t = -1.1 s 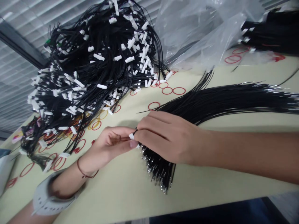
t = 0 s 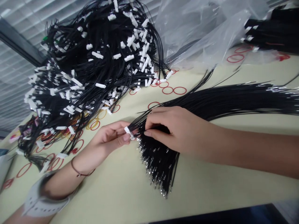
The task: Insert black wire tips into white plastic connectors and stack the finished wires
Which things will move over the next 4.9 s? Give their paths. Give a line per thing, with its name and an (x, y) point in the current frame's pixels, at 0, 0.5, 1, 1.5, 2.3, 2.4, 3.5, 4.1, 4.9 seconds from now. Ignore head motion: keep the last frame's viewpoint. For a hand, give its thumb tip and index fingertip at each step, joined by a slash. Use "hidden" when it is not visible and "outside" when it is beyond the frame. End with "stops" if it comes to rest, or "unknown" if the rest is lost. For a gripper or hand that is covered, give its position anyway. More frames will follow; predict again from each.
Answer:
white plastic connector with black wires: (128, 132) (129, 133) (130, 133) (129, 133) (129, 133) (130, 133) (131, 138) (129, 133) (130, 135)
left hand: (134, 134)/(137, 131) (135, 136)/(140, 132) (133, 137)/(139, 131) (134, 136)/(140, 131) (135, 137)/(140, 131) (135, 136)/(141, 129) (136, 142)/(143, 134) (134, 136)/(140, 131) (134, 137)/(141, 130)
right hand: (148, 131)/(152, 135) (153, 128)/(153, 134) (151, 129)/(153, 135) (151, 127)/(154, 134) (152, 129)/(154, 136) (153, 129)/(154, 135) (150, 132)/(151, 137) (148, 122)/(148, 129) (150, 133)/(146, 136)

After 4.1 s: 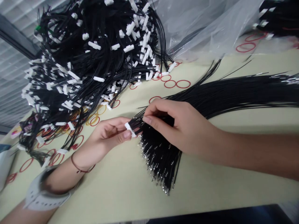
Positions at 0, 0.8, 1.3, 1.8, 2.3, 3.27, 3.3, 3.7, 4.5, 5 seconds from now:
left hand: (135, 131)/(140, 127) (135, 133)/(142, 126) (136, 135)/(141, 131) (135, 135)/(143, 127) (139, 139)/(143, 132) (134, 129)/(140, 121) stops
right hand: (149, 117)/(149, 124) (151, 129)/(147, 132) (150, 131)/(148, 135) (151, 130)/(149, 134) (148, 131)/(147, 137) (154, 126)/(152, 129) (152, 126)/(152, 129) (154, 123)/(147, 127) (151, 128)/(152, 130) (152, 127)/(151, 130)

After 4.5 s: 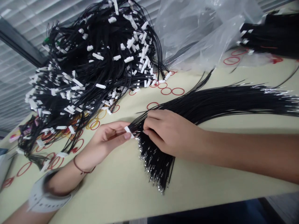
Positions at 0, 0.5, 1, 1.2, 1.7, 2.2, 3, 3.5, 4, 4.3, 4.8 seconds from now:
white plastic connector with black wires: (128, 131) (129, 132) (129, 132) (129, 132) (129, 132) (131, 135) (132, 138) (127, 127) (128, 134) (126, 128) (127, 130)
left hand: (134, 134)/(139, 124) (133, 134)/(139, 124) (133, 135)/(138, 125) (133, 135)/(138, 125) (133, 136)/(139, 127) (136, 137)/(142, 129) (138, 142)/(144, 131) (129, 130)/(131, 114) (124, 140)/(133, 137) (124, 132)/(128, 126) (130, 130)/(132, 129)
right hand: (148, 131)/(149, 134) (149, 131)/(148, 134) (147, 135)/(148, 141) (147, 131)/(148, 138) (145, 130)/(147, 136) (144, 133)/(147, 138) (145, 137)/(145, 141) (150, 125)/(137, 123) (147, 124)/(145, 128) (150, 144)/(150, 147) (148, 128)/(148, 132)

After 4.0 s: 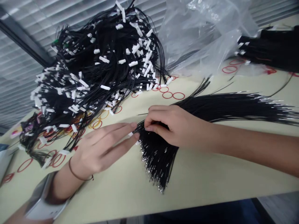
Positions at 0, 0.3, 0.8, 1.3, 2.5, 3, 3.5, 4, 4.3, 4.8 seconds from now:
left hand: (127, 140)/(136, 137) (127, 132)/(132, 126) (132, 131)/(135, 129) (134, 131)/(136, 132) (138, 135)/(141, 133) (137, 140)/(142, 135) (135, 135)/(137, 130) stops
right hand: (149, 125)/(148, 129) (151, 145)/(152, 147) (150, 129)/(150, 133) (149, 128)/(148, 132) (146, 130)/(148, 136) (147, 135)/(147, 139) (147, 128)/(145, 131) (160, 138)/(155, 143) (149, 126)/(150, 132) (150, 127)/(154, 132)

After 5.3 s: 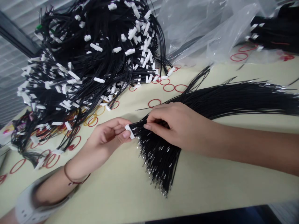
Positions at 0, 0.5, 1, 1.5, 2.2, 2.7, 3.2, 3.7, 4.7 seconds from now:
white plastic connector with black wires: (129, 131) (130, 132) (131, 134) (133, 137) (129, 131) (128, 130) (129, 130) (130, 132) (131, 132)
left hand: (133, 132)/(136, 129) (134, 133)/(138, 130) (135, 134)/(142, 130) (137, 139)/(140, 133) (134, 131)/(138, 127) (133, 130)/(135, 126) (133, 129)/(135, 127) (134, 131)/(138, 129) (136, 132)/(139, 128)
right hand: (148, 125)/(154, 130) (148, 127)/(153, 132) (148, 129)/(152, 133) (144, 132)/(147, 136) (145, 132)/(143, 135) (148, 132)/(138, 137) (163, 145)/(158, 150) (150, 128)/(151, 133) (152, 126)/(153, 133)

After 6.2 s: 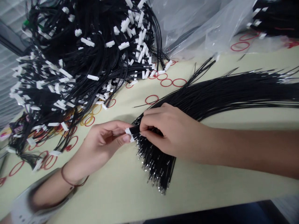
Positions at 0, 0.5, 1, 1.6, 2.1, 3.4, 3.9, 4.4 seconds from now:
white plastic connector with black wires: (129, 134) (130, 134) (126, 129) (127, 129) (127, 130) (128, 132) (127, 133) (126, 134)
left hand: (133, 136)/(138, 130) (132, 136)/(138, 130) (130, 129)/(133, 125) (131, 129)/(134, 127) (131, 131)/(135, 127) (132, 132)/(134, 129) (131, 133)/(134, 131) (131, 134)/(134, 129)
right hand: (145, 130)/(149, 136) (142, 133)/(146, 138) (150, 131)/(146, 137) (150, 127)/(138, 126) (148, 127)/(141, 125) (144, 129)/(141, 136) (141, 130)/(140, 135) (140, 133)/(141, 136)

